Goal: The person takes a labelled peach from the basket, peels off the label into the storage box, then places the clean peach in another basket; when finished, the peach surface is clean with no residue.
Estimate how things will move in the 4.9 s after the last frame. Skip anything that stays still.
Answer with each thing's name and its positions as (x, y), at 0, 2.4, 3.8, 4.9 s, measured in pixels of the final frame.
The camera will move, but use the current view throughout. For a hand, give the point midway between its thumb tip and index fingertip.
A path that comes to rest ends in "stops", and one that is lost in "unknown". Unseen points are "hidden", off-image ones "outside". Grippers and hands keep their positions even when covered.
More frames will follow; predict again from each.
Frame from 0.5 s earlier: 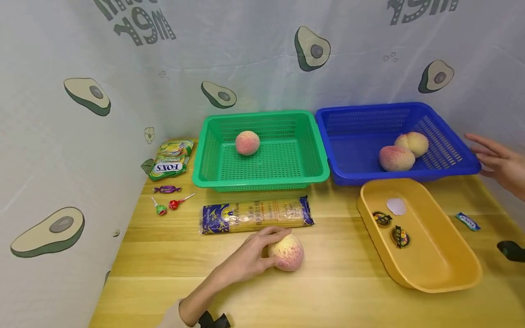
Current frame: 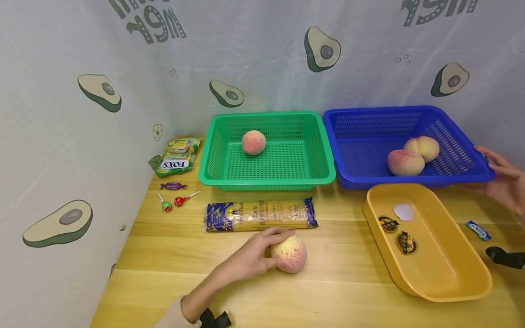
yellow-pink peach: (290, 253) (391, 167) stops
yellow-pink peach: (253, 142) (253, 142) (249, 143) (274, 184)
left hand: (300, 249) (222, 155) stops

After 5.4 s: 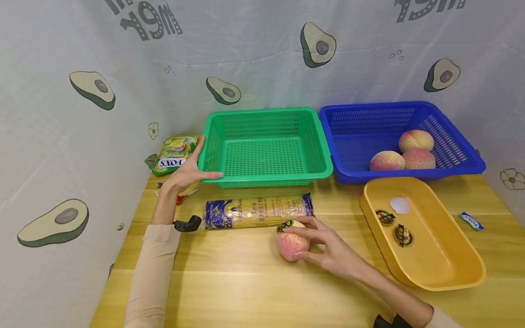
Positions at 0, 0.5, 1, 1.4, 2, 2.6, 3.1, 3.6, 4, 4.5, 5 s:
black and gold sticker label: (285, 226) (290, 228) (294, 234) (299, 239) (304, 243) (307, 244) (382, 217) (422, 244) (423, 238) stops
right hand: (300, 243) (307, 247) (311, 254) (314, 245) (317, 235) (321, 241) (402, 213) (441, 237) (443, 235) unknown

